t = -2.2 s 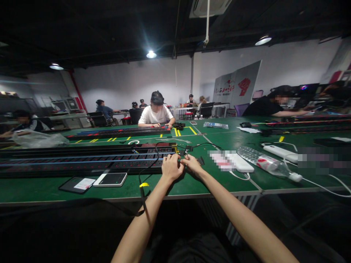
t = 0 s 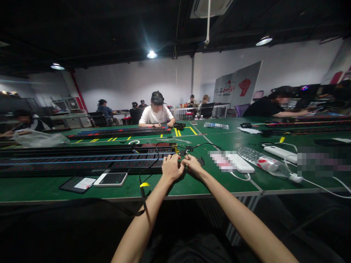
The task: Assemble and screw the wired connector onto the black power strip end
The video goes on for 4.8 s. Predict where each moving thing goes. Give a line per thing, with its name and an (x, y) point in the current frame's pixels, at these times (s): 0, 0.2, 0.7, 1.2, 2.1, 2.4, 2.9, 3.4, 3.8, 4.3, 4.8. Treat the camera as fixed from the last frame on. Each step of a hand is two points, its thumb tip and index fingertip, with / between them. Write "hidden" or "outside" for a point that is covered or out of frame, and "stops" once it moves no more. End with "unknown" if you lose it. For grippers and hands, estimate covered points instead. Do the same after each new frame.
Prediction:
right hand: (182, 162)/(187, 160) (182, 161)/(187, 160) (182, 162)/(188, 160) (181, 161)/(187, 160) (185, 153)/(185, 158) (186, 153)/(184, 159) (183, 156)/(182, 160) (183, 155)/(182, 160) (184, 155)/(182, 160) (184, 155)/(183, 161) (188, 152)/(185, 158)

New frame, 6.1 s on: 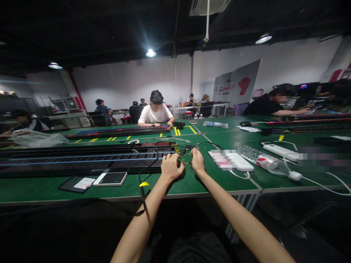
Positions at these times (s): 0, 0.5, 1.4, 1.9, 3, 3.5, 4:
small screwdriver: (192, 152) (190, 157) (187, 158) (187, 158) (191, 152) (189, 151) (187, 153)
right hand: (195, 148)/(191, 154) (192, 147)/(189, 152) (189, 151)/(189, 154) (187, 154)/(185, 154) (189, 149)/(188, 152) (184, 154)/(183, 156) (182, 155)/(181, 157)

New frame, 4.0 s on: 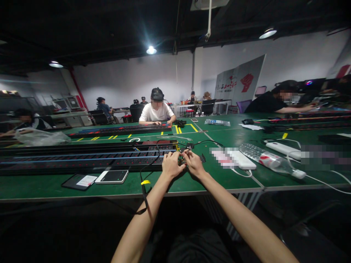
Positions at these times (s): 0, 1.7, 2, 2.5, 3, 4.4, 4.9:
right hand: (183, 153)/(182, 155) (184, 151)/(186, 157) (189, 149)/(186, 152) (183, 153)/(181, 154) (184, 152)/(183, 154) (184, 151)/(185, 156) (188, 148)/(187, 153)

